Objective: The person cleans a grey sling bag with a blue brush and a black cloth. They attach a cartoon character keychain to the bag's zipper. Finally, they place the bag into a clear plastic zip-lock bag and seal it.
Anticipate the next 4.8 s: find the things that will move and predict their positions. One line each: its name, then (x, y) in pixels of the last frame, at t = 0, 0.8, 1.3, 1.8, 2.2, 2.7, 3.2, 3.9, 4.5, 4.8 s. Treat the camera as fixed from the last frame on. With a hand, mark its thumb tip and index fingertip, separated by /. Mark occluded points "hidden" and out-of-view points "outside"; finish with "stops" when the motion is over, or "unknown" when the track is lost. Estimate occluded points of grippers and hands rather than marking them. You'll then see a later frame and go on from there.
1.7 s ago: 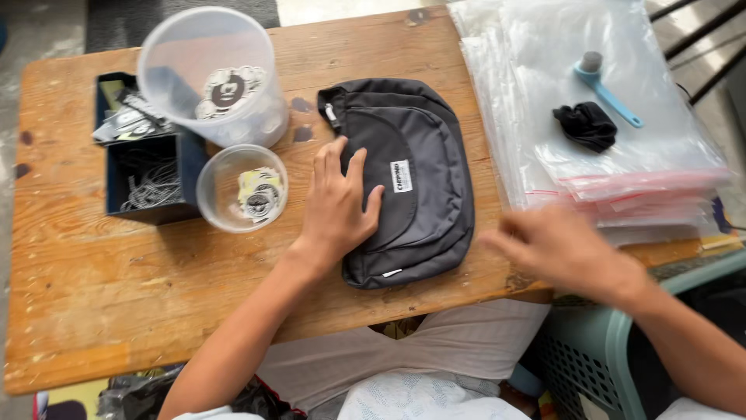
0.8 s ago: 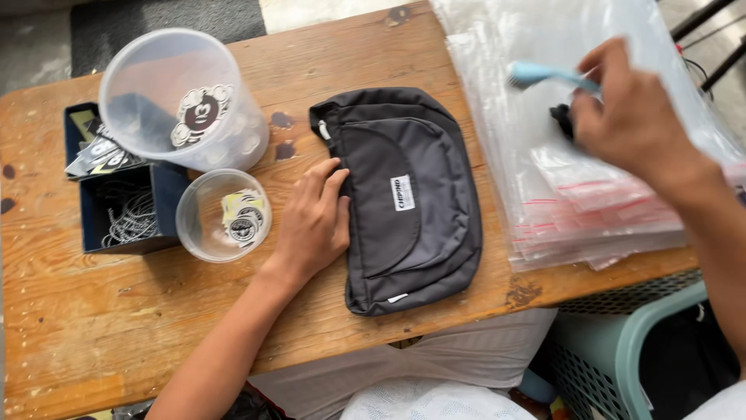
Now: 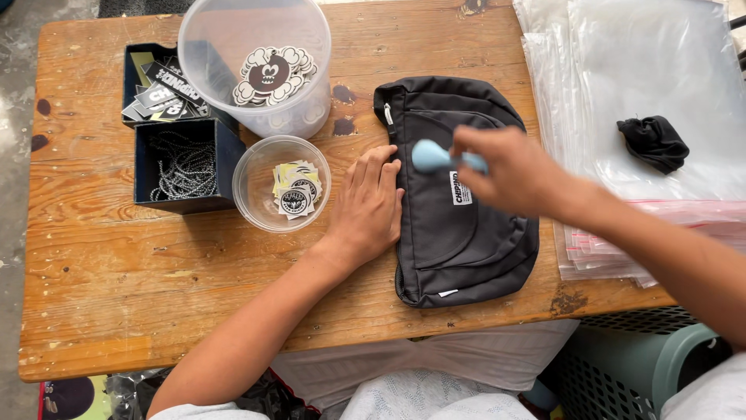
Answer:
grey sling bag: (462, 191) (462, 191) (462, 191) (462, 191) (462, 191) (471, 198) (478, 196) (474, 198) (465, 197) (465, 197)
light blue brush: (451, 159) (461, 134) (445, 123) (507, 175) (515, 218) (535, 189) (526, 199) (478, 230) (447, 129) (443, 224)
left hand: (398, 193)/(398, 166) (400, 197)/(401, 170) (401, 197)/(401, 170) (406, 202)/(407, 173) (412, 200)/(414, 176) (461, 232)/(454, 220) (404, 224)/(386, 230) (402, 215)/(402, 197) (392, 218)/(390, 191) (376, 211)/(393, 183)
right hand: (461, 176)/(451, 161) (468, 149)/(460, 133) (455, 140)/(448, 123) (513, 191)/(513, 178) (523, 232)/(518, 213) (504, 228)/(535, 189) (506, 230)/(532, 204) (493, 240)/(494, 226) (464, 143)/(455, 132) (457, 240)/(446, 224)

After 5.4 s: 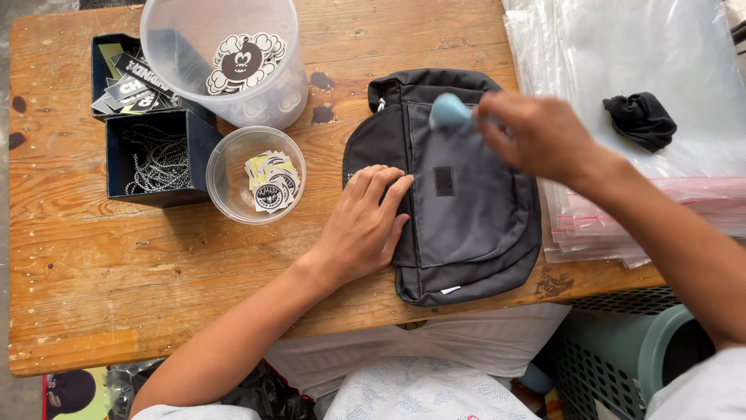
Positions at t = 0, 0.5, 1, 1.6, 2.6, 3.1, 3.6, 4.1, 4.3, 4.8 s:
light blue brush: (467, 114) (478, 259) (555, 236) (523, 260) (572, 140) (464, 93) (523, 104) (498, 101) (501, 66) (476, 116)
left hand: (404, 215)/(410, 179) (398, 217)/(423, 199) (471, 274)/(441, 221) (474, 244)/(465, 250) (448, 161)/(455, 86) (444, 154)/(453, 118) (442, 150)/(452, 115) (443, 150)/(452, 115) (442, 155)/(452, 115) (432, 161)/(445, 153)
right hand: (484, 127)/(483, 127) (504, 267)/(490, 260) (576, 254)/(576, 243) (543, 274)/(540, 270) (588, 159)/(594, 147) (474, 96)/(469, 89) (529, 115)/(533, 111) (507, 108)/(509, 102) (503, 83)/(514, 70) (487, 130)/(487, 113)

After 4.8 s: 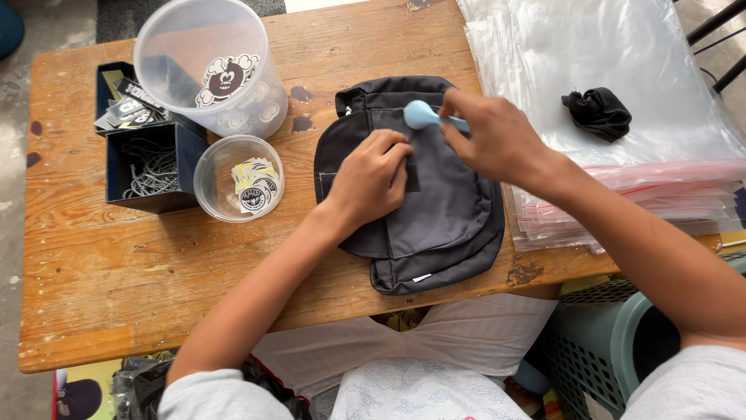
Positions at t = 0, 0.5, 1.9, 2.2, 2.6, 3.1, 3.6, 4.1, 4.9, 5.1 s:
light blue brush: (436, 118) (472, 212) (486, 257) (481, 152) (467, 160) (434, 225) (389, 116) (440, 267) (485, 256) (439, 284)
left hand: (400, 161)/(412, 154) (377, 174)/(389, 152) (398, 196)/(400, 156) (379, 181)/(374, 139) (370, 179)/(356, 139) (383, 200)/(385, 164) (368, 205)/(365, 180) (364, 203)/(370, 179) (400, 242)/(404, 204) (414, 262)/(404, 204)
right hand: (447, 130)/(446, 115) (491, 219)/(485, 216) (499, 266)/(497, 261) (490, 167)/(498, 158) (470, 193)/(479, 163) (453, 230)/(449, 223) (399, 126)/(400, 116) (472, 287)/(450, 262) (504, 260)/(492, 235) (471, 287)/(449, 278)

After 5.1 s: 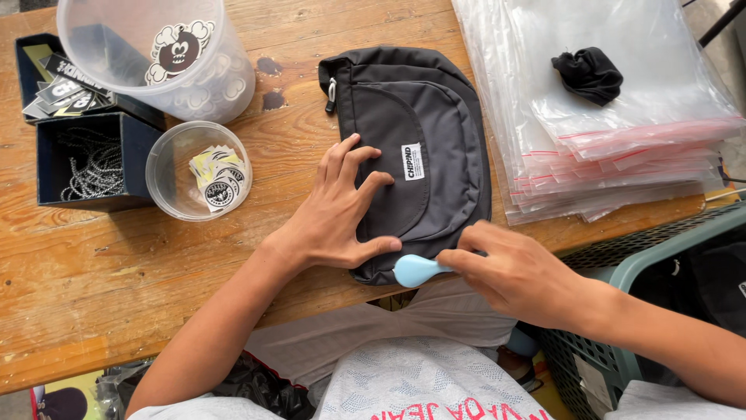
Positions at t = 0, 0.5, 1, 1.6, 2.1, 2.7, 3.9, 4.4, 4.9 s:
grey sling bag: (411, 165) (411, 165) (411, 165) (411, 165) (392, 154) (391, 145) (403, 164) stops
light blue brush: (431, 267) (509, 163) (382, 63) (476, 187) (501, 215) (525, 33) (421, 84) (368, 138) (417, 225)
left hand: (403, 247)/(390, 185) (404, 248)/(390, 187) (394, 221)/(389, 182) (392, 218)/(382, 182) (349, 173)/(364, 162) (333, 152)/(333, 121) (358, 174)/(356, 138) (348, 170)/(342, 144) (348, 172)/(347, 144)
right hand: (464, 267)/(441, 260) (537, 177)/(534, 162) (400, 69)/(393, 61) (508, 212)/(501, 185) (471, 171)/(493, 200) (470, 87)/(516, 81) (419, 99)/(451, 86) (386, 145)/(379, 135) (441, 236)/(427, 220)

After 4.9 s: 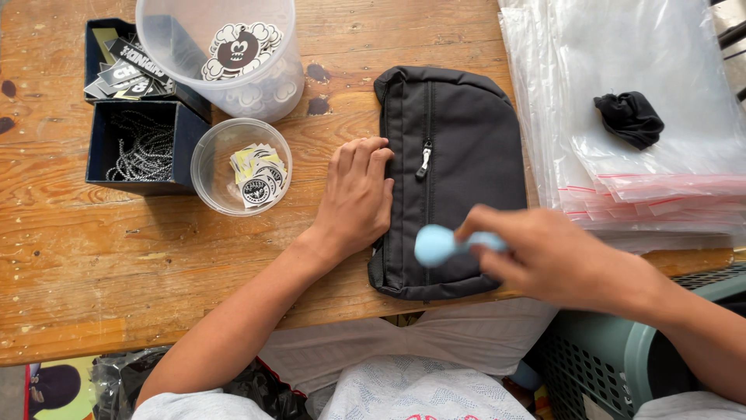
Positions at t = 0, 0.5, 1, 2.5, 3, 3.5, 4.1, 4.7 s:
light blue brush: (456, 244) (495, 118) (496, 86) (522, 265) (467, 267) (496, 101) (414, 89) (451, 266)
left hand: (388, 183)/(391, 156) (418, 217)/(422, 172) (418, 214)/(429, 169) (413, 209)/(422, 165) (411, 205)/(410, 163) (405, 208)/(407, 168) (381, 184)/(389, 148) (389, 183)/(400, 148)
right hand: (480, 258)/(467, 240) (513, 134)/(504, 119) (506, 96)/(504, 88) (540, 283)/(526, 265) (484, 287)/(469, 269) (508, 115)/(507, 113) (427, 98)/(421, 89) (471, 277)/(458, 264)

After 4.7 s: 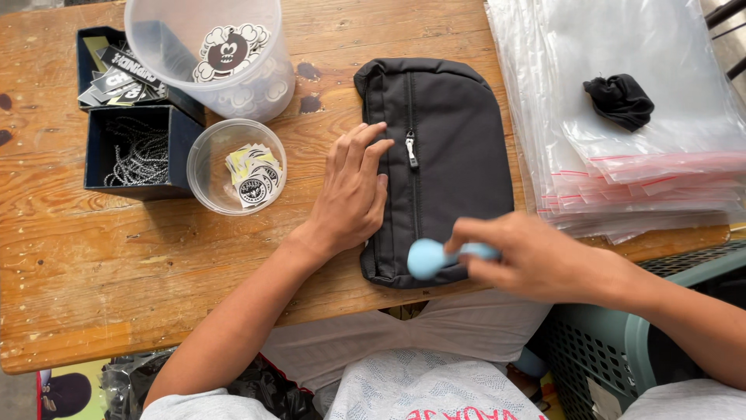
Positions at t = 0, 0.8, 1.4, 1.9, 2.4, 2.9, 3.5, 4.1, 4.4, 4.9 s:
light blue brush: (448, 255) (458, 63) (533, 175) (577, 227) (595, 126) (493, 67) (541, 294) (534, 275) (548, 165) (533, 226)
left hand: (383, 178)/(392, 142) (412, 207)/(418, 158) (414, 206)/(420, 160) (465, 160)/(498, 140) (477, 139)/(499, 133) (480, 137)/(494, 135) (488, 131)/(498, 132) (489, 132)/(499, 131) (480, 135)/(492, 131) (480, 132)/(492, 130)
right hand: (468, 265)/(454, 254) (471, 77)/(469, 68) (546, 190)/(545, 180) (605, 242)/(582, 230) (610, 140)/(604, 129) (512, 84)/(502, 73) (560, 292)/(542, 299) (551, 280)/(546, 279) (573, 172)/(551, 171) (551, 226)/(538, 235)

